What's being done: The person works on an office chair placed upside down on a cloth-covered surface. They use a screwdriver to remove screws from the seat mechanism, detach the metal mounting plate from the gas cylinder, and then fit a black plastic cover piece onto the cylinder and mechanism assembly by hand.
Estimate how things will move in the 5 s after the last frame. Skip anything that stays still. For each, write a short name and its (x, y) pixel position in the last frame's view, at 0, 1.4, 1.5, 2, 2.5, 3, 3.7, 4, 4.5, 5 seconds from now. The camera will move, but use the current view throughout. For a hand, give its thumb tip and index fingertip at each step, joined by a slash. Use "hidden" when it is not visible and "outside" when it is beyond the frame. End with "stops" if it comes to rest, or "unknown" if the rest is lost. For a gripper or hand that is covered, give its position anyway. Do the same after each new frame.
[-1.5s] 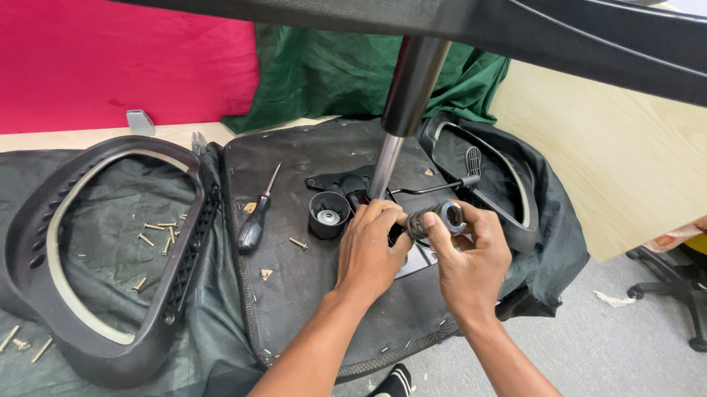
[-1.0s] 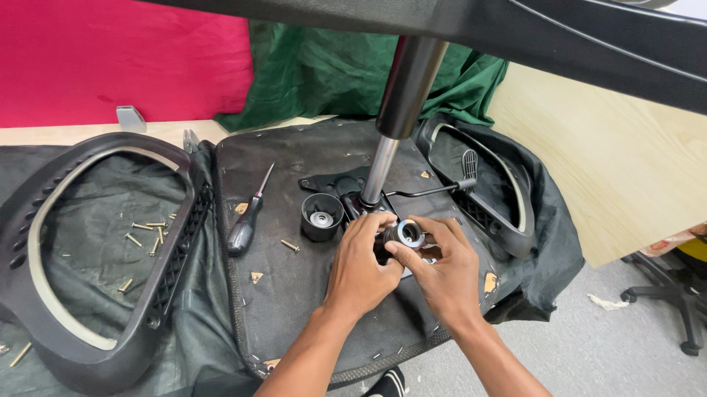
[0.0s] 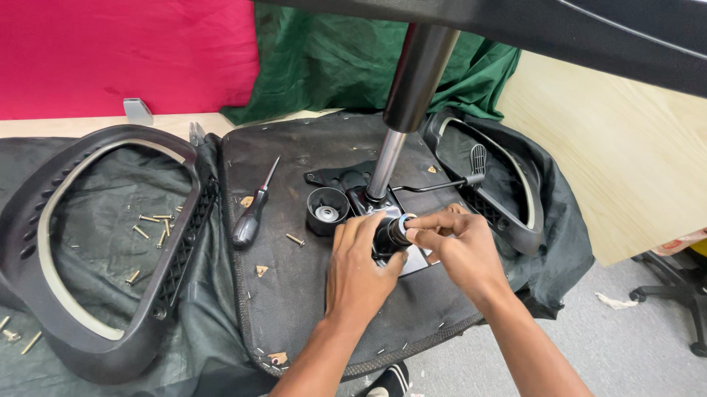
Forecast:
left hand: (403, 256)/(384, 212) (411, 253)/(395, 212) (416, 249)/(403, 210) (409, 249)/(403, 213) (412, 249)/(406, 214) (384, 263)/(350, 241) (364, 262)/(355, 262) (354, 253)/(347, 252) (354, 253)/(345, 255) (364, 244)/(346, 254)
right hand: (416, 235)/(411, 227) (418, 235)/(415, 220) (419, 235)/(416, 223) (411, 233)/(424, 233) (414, 237)/(428, 238) (418, 234)/(417, 226) (376, 254)/(404, 209) (372, 248)/(407, 203) (368, 236)/(406, 197) (373, 243)/(391, 195)

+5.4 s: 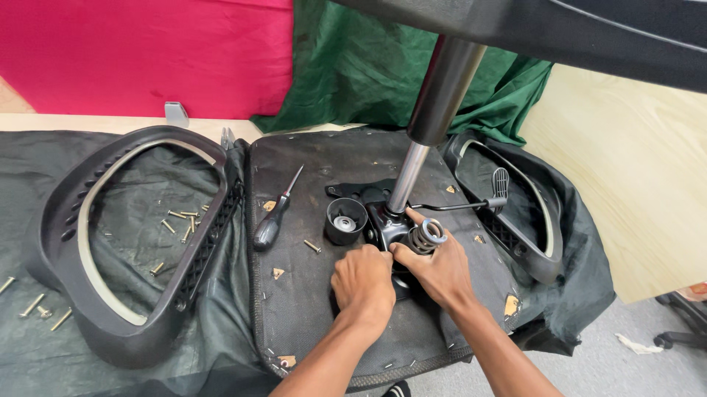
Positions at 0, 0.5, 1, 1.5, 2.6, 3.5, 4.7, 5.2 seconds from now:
metal coil spring: (426, 235) (427, 238) (427, 242) (431, 241) (423, 241) (427, 245) stops
left hand: (385, 254)/(375, 268) (376, 230)/(375, 248) (387, 232)/(367, 252) (389, 234)/(384, 254) (389, 232)/(382, 256) (399, 241)/(393, 264) (397, 234)/(390, 257) (399, 237)/(385, 253)
right hand: (395, 249)/(412, 212) (395, 254)/(412, 216) (393, 254)/(412, 217) (398, 253)/(414, 216) (421, 256)/(432, 235) (417, 258)/(434, 239) (425, 263)/(427, 227) (437, 248)/(438, 236)

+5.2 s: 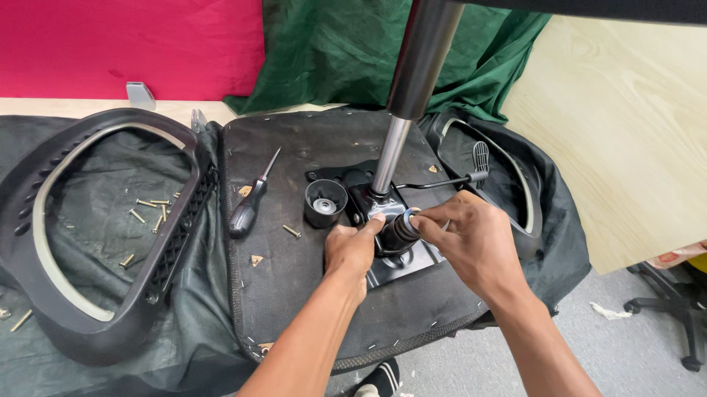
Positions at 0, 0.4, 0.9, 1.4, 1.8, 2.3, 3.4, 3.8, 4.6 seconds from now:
left hand: (381, 217)/(368, 234) (380, 218)/(368, 234) (384, 220)/(366, 232) (383, 218)/(365, 233) (385, 215)/(366, 228) (387, 219)/(368, 228) (386, 224)/(372, 247) (384, 231)/(383, 234) (388, 246)/(369, 234)
right hand: (419, 225)/(420, 213) (414, 224)/(421, 218) (421, 222)/(420, 215) (418, 211)/(418, 208) (419, 222)/(422, 214) (421, 215)/(427, 204) (409, 258)/(415, 211) (419, 241)/(405, 229) (415, 244)/(401, 231)

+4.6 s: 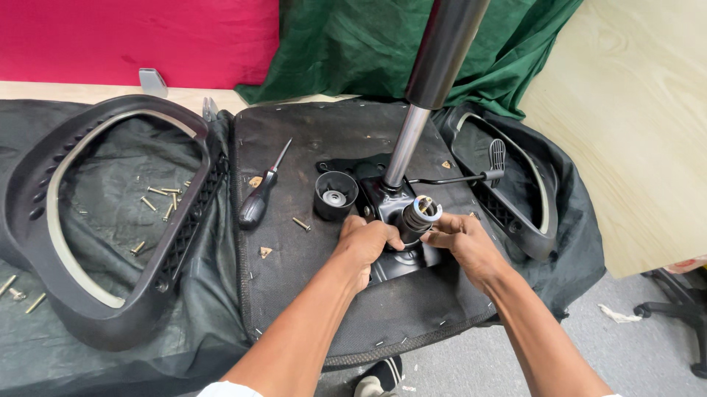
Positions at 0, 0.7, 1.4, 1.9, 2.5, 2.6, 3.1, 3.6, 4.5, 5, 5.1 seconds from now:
round silver washer: (334, 198) (334, 198) (334, 198) (346, 180) (364, 156) (407, 159) (425, 201) (431, 208) stops
black seat mechanism with gas cylinder and base: (392, 201) (392, 201) (389, 201) (385, 221) (392, 202) stops
left hand: (398, 241)/(379, 228) (402, 245)/(395, 230) (399, 244)/(388, 227) (397, 245)/(377, 222) (399, 244)/(380, 229) (401, 245)/(389, 232) stops
right hand: (425, 240)/(411, 227) (412, 226)/(415, 192) (395, 171)/(404, 148) (344, 195)/(335, 190) (380, 158)/(385, 143) (422, 161)/(424, 147) (435, 196)/(432, 191) (413, 224)/(426, 201) (520, 154)/(467, 158) (460, 197)/(451, 206) (462, 203)/(452, 212)

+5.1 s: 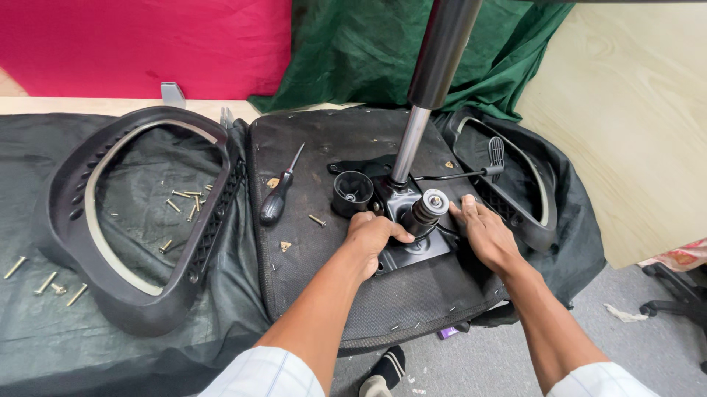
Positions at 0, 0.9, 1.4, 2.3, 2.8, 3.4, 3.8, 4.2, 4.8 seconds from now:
black plastic cup-shaped knob: (352, 193) (352, 193) (341, 179) (440, 202) (435, 206) stops
black seat mechanism with gas cylinder and base: (399, 197) (399, 198) (392, 212) (399, 198) stops
left hand: (409, 236)/(398, 225) (408, 236)/(398, 224) (407, 235)/(383, 216) (409, 240)/(398, 224) stops
right hand: (469, 198)/(459, 208) (409, 160)/(417, 153) (336, 196)/(342, 157) (416, 219)/(446, 176) (413, 223)/(440, 172) (419, 217)/(449, 189) (431, 219)/(445, 173) (419, 222)/(443, 166) (419, 217)/(457, 167)

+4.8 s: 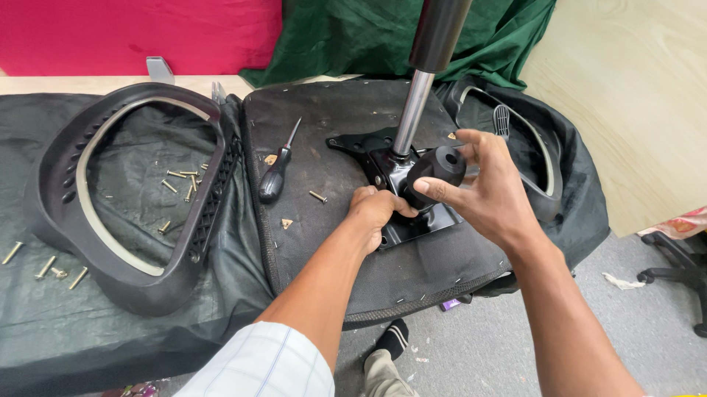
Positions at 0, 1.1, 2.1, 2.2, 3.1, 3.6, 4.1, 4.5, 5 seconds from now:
right hand: (421, 186)/(460, 133) (431, 197)/(445, 149) (437, 190)/(468, 164) (438, 200)/(463, 148) (439, 193)/(467, 164) (438, 195)/(450, 155) (441, 195)/(432, 151) (424, 187)/(459, 153) (433, 200)/(431, 148)

